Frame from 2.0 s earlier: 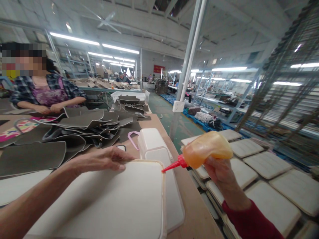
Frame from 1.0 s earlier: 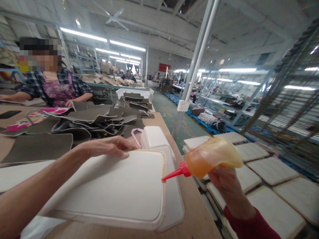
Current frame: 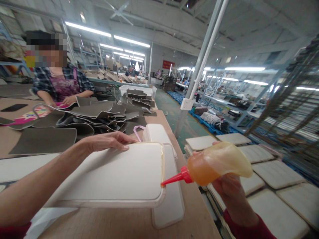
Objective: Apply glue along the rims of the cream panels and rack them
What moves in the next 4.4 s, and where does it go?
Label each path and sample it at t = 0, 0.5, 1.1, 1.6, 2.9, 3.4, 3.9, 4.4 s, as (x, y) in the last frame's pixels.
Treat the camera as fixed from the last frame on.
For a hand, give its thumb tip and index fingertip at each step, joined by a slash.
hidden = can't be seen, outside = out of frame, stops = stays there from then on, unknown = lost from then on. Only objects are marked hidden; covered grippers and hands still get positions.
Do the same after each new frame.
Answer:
glue squeeze bottle with red nozzle: (215, 164) (214, 163) (214, 158) (211, 157) (202, 162) (201, 163) (199, 166) (198, 168)
cream rounded panel: (115, 175) (113, 171) (128, 172) (132, 175) (132, 178) (132, 176) (135, 172) (138, 170)
left hand: (130, 150)/(141, 149) (127, 147)/(138, 140) (133, 148)/(139, 141) (134, 152)/(138, 143) (136, 145)/(136, 139) (136, 142)/(139, 135) (138, 138)/(140, 133) (139, 136)/(141, 133)
right hand: (216, 171)/(216, 146) (215, 168)/(216, 144) (213, 160)/(224, 153) (209, 161)/(221, 151) (198, 167)/(209, 157) (198, 167)/(206, 151) (197, 169)/(204, 152) (195, 172)/(203, 155)

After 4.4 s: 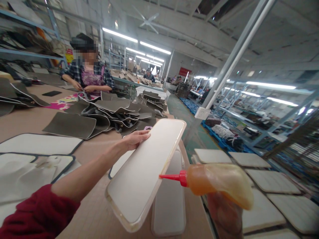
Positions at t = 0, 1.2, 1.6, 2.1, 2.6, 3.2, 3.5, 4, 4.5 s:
glue squeeze bottle with red nozzle: (215, 182) (200, 198) (217, 180) (201, 188) (212, 178) (201, 191) (225, 177) (236, 160) (249, 162)
cream rounded panel: (148, 169) (148, 152) (148, 153) (146, 153) (146, 155) (145, 155) (142, 163) (149, 165) (150, 169)
left hand: (154, 136)/(156, 133) (149, 129)/(149, 126) (149, 130)/(148, 127) (148, 131)/(147, 127) (148, 132)/(148, 128) (147, 132)/(146, 128) (149, 136)/(145, 130) (151, 153)/(150, 143) (150, 153)/(152, 147)
right hand: (212, 185)/(221, 169) (203, 202)/(206, 178) (216, 183)/(221, 170) (198, 194)/(205, 176) (211, 181)/(216, 168) (205, 194)/(207, 176) (232, 180)/(228, 170) (239, 163)/(244, 158) (247, 165)/(255, 157)

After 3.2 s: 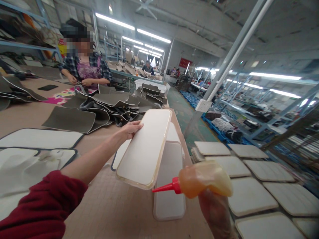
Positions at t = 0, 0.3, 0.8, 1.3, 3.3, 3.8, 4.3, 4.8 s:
glue squeeze bottle with red nozzle: (201, 180) (225, 167) (237, 150) (250, 152) (207, 152) (205, 152) (201, 152) (202, 153)
cream rounded panel: (146, 147) (143, 155) (150, 157) (151, 160) (152, 171) (153, 171) (153, 170) (153, 169)
left hand: (147, 125)/(146, 121) (149, 128)/(145, 123) (151, 145)/(151, 136) (151, 145)/(152, 139) (159, 146)/(160, 141) (157, 154)/(164, 141) (160, 151)/(161, 139) (160, 150)/(162, 138)
right hand: (205, 183)/(207, 166) (232, 170)/(228, 160) (240, 153)/(245, 148) (248, 155)/(257, 147) (207, 154)/(216, 145) (204, 154)/(213, 147) (196, 159)/(205, 152) (200, 158)/(208, 151)

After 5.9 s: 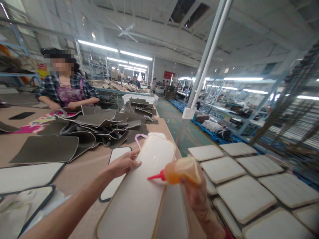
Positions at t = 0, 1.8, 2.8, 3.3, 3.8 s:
cream rounded panel: (140, 189) outside hidden hidden hidden
left hand: (146, 164)/(149, 151) outside unknown

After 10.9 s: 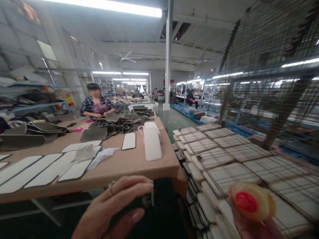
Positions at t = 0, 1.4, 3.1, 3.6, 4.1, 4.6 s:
glue squeeze bottle with red nozzle: (252, 202) (186, 127) hidden (180, 115) (174, 112) (168, 114)
cream rounded panel: (153, 145) (152, 141) hidden (143, 130) (144, 125) (143, 125)
left hand: (138, 204)/(147, 187) (147, 133)/(146, 131) unknown
right hand: (257, 201)/(245, 192) (186, 125)/(186, 126) unknown

